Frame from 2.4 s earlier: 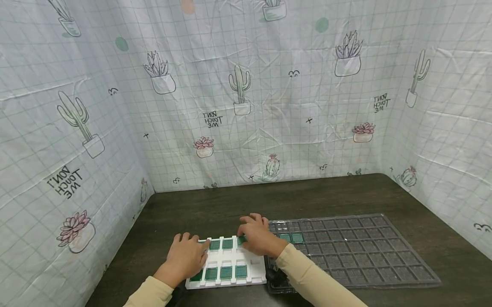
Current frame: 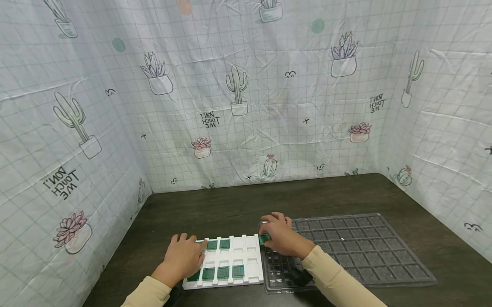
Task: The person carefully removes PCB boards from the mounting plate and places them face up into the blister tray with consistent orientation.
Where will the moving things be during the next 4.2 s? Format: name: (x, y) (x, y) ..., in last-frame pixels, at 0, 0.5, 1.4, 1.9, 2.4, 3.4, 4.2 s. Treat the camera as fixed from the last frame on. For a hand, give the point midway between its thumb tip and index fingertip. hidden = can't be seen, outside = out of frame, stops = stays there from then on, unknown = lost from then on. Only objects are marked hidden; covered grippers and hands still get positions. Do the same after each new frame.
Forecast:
green square PCB board: (264, 238) (269, 239) (278, 238) (285, 237) (291, 236) (303, 236) (306, 236)
right hand: (266, 242) (270, 242) (280, 242) (285, 241) (291, 240) (303, 239) (307, 239)

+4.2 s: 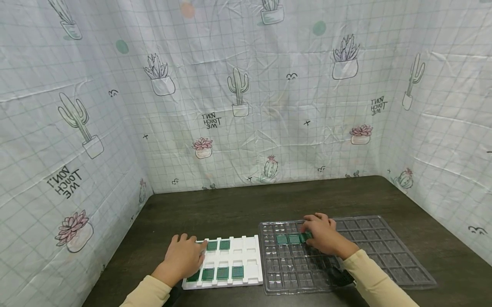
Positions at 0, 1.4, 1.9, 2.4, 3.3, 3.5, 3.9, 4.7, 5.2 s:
right hand: (307, 239) (302, 241) (295, 244) (290, 245) (279, 247) (275, 247) (269, 250) (255, 257) (244, 265)

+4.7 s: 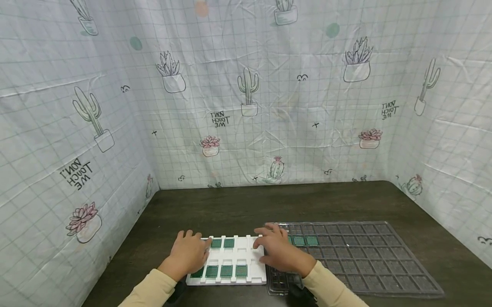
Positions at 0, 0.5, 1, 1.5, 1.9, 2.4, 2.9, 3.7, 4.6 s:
green square PCB board: (241, 270) (241, 270) (241, 270) (241, 270) (241, 270) (241, 270) (242, 271) (241, 270) (253, 264)
right hand: (260, 257) (249, 264) (245, 270) unknown

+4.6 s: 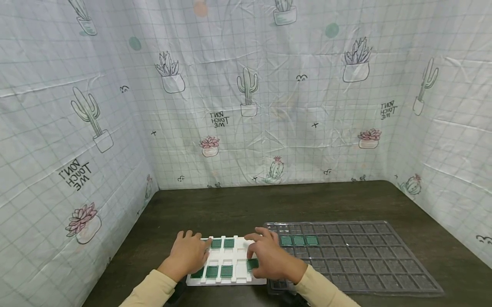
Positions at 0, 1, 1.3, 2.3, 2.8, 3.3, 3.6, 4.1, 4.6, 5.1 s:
green square PCB board: (253, 264) (265, 258) (271, 256) (283, 253) (291, 252) (296, 251) (300, 249) (308, 244) (315, 242) (321, 241)
right hand: (254, 269) (267, 261) (272, 259) (285, 257) (292, 256) (297, 255) (301, 252) (309, 248) (316, 247) (321, 245)

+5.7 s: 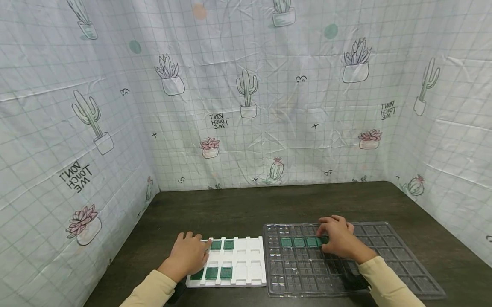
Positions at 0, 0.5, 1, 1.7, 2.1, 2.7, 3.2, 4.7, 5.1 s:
right hand: (324, 245) (326, 244) (327, 243) (327, 243) (323, 243) (315, 243) (306, 243) (283, 242) (277, 243)

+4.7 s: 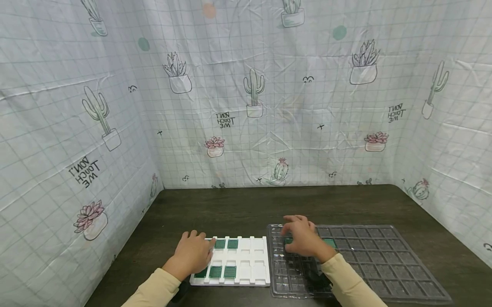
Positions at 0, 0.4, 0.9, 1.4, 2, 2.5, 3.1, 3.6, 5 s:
right hand: (287, 243) (281, 244) (275, 245) (271, 245) (265, 245) (257, 243) (248, 243) (241, 244) (234, 247)

